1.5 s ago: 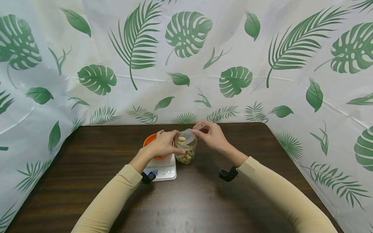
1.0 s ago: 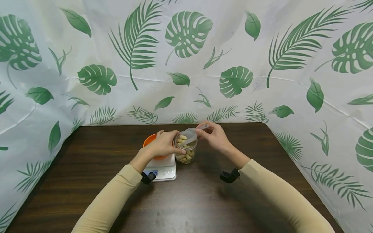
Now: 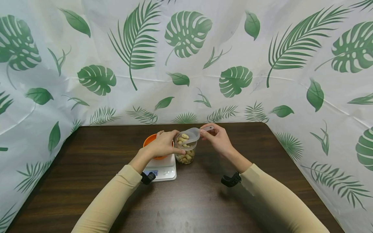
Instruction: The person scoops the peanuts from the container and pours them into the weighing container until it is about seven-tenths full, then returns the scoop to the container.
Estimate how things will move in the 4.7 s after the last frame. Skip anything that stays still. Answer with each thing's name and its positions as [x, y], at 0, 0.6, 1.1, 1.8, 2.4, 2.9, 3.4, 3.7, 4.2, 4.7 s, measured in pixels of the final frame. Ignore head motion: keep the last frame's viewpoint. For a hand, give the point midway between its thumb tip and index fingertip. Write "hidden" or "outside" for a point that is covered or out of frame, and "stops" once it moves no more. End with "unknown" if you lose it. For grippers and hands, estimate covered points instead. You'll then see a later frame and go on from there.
translucent plastic scoop: [192, 135] [194, 134] [195, 134] [193, 132] [186, 132] [182, 133] [181, 133] [184, 131] [190, 128] [193, 130]
scoopful of peanuts in shells: [184, 137] [185, 137] [185, 136] [183, 134] [176, 135] [171, 137] [164, 144] [164, 144] hidden hidden
left hand: [190, 143] [190, 143] [190, 143] [186, 140] [166, 143] [163, 145] [163, 145] [163, 145] [166, 139] [178, 141]
right hand: [206, 130] [209, 129] [211, 130] [210, 127] [202, 127] [197, 128] [196, 127] [199, 125] [206, 122] [207, 123]

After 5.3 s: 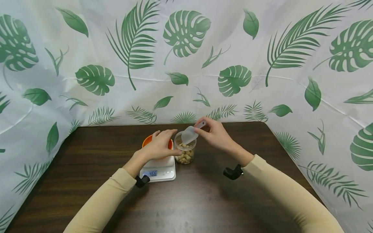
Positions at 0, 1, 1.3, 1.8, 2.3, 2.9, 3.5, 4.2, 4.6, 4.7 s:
translucent plastic scoop: [190, 135] [184, 139] [183, 139] [182, 139] [182, 139] [185, 138] [187, 135] [189, 136] stops
right hand: [201, 128] [191, 139] [190, 138] [188, 137] [188, 136] [193, 133] [199, 129] [203, 130] stops

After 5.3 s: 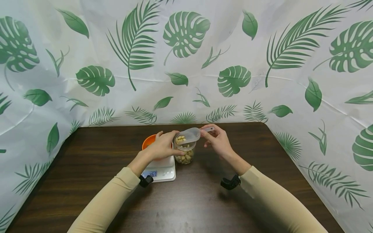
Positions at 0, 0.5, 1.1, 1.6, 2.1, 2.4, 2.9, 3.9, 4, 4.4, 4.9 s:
translucent plastic scoop: [192, 135] [193, 135] [194, 134] [194, 134] [194, 134] [195, 134] [195, 132] [185, 131] [184, 131] [181, 133] [179, 135]
scoopful of peanuts in shells: [181, 138] [181, 138] [181, 137] [181, 137] [181, 136] [182, 136] [182, 134] [173, 135] [172, 135] [169, 138] [166, 141]
right hand: [208, 130] [208, 130] [210, 130] [210, 131] [211, 131] [212, 130] [212, 128] [202, 126] [201, 126] [197, 127] [193, 129]

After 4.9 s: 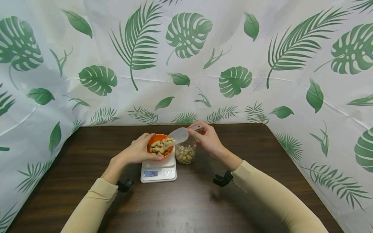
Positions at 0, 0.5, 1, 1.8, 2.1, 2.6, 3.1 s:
translucent plastic scoop: [180, 135] [180, 135] [186, 133] [195, 133] [191, 136] [188, 140] [188, 141]
right hand: [195, 129] [195, 129] [202, 126] [210, 126] [206, 130] [198, 135] [199, 136]

